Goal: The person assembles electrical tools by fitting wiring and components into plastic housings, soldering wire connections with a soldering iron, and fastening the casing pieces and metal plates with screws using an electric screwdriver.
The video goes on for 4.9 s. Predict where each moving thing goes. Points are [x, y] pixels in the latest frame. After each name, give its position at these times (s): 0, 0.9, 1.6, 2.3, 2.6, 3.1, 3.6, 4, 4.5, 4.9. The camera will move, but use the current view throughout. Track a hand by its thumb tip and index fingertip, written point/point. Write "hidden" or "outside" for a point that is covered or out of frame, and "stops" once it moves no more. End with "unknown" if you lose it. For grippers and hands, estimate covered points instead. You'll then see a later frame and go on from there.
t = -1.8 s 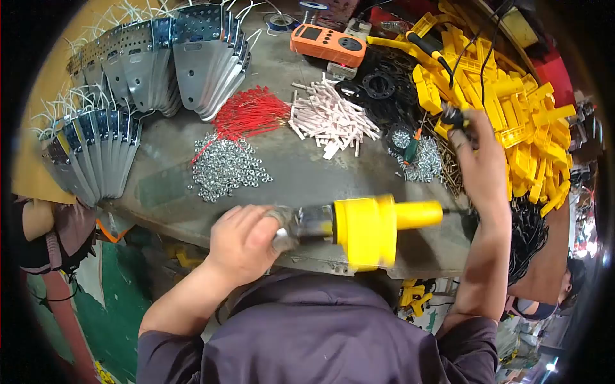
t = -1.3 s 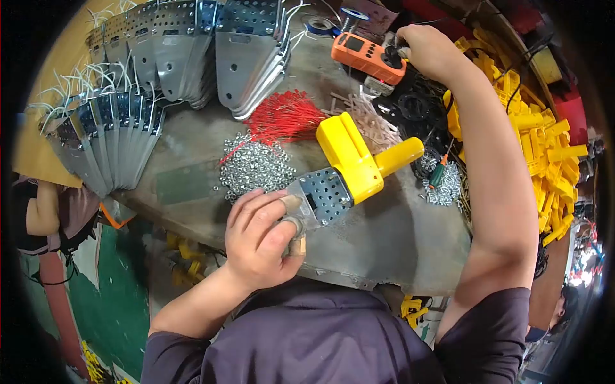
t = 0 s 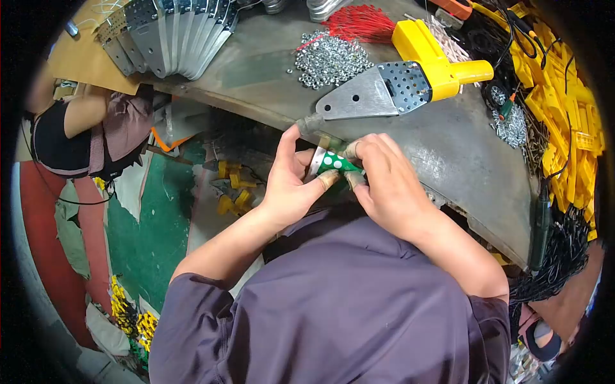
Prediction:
yellow pipe welding tool with metal plate and black cord: [430, 79] [435, 74] [431, 76] [433, 74] [433, 74] [433, 73] [434, 72] [435, 70] [193, 158] [222, 207]
left hand: [333, 176]/[305, 122] [398, 123]/[410, 84] [398, 123]/[410, 85] [396, 120]/[409, 81] [396, 122]/[407, 84] [396, 122]/[407, 85] [402, 122]/[409, 86] [402, 123]/[408, 77] [145, 157]/[143, 50] [194, 207]/[205, 193]
right hand: [360, 179]/[353, 153] [461, 63]/[442, 30] [480, 21]/[474, 4] [463, 15]/[455, 0] [461, 11]/[455, 0] [460, 13]/[455, 3] [461, 13]/[456, 3] outside unknown

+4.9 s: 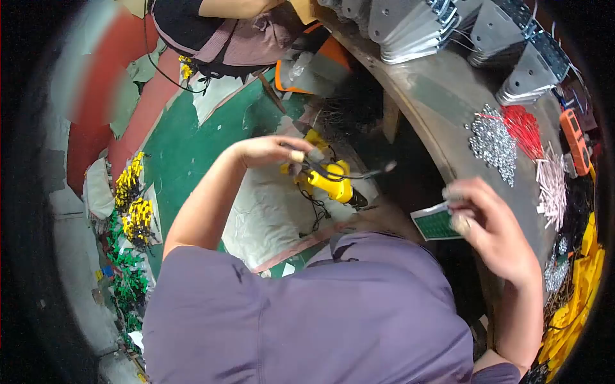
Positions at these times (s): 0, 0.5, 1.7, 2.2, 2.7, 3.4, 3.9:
yellow pipe welding tool with metal plate and black cord: [329, 180] [314, 166] hidden hidden hidden hidden hidden
perforated metal heating plate with white wires: hidden hidden [516, 102] [523, 249] [516, 272] stops
black plastic ring: hidden hidden [565, 252] [556, 297] [522, 290] stops
left hand: [306, 162]/[318, 156] [313, 183]/[313, 175] [507, 131]/[535, 113] [504, 262]/[535, 243] [504, 275]/[537, 270] [505, 294]/[540, 278] [505, 294]/[541, 278]
right hand: [457, 221]/[455, 193] [471, 272]/[471, 243] [561, 258]/[567, 255] [536, 300]/[564, 307] [509, 305]/[534, 283] [535, 317]/[548, 297] unknown

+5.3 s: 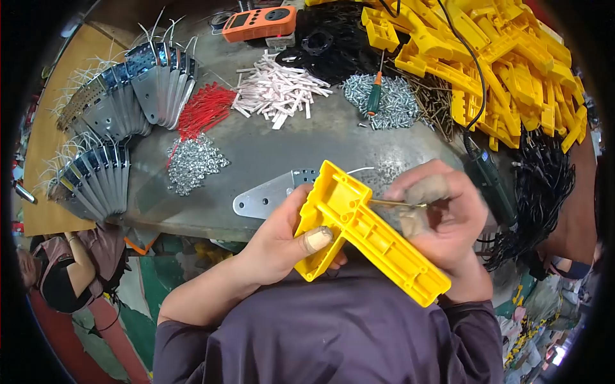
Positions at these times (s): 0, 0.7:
yellow plastic housing half: [356, 226] [343, 208]
left hand: [329, 230]/[334, 193] [299, 212]/[322, 193]
right hand: [391, 217]/[402, 200] [445, 94]/[440, 85]

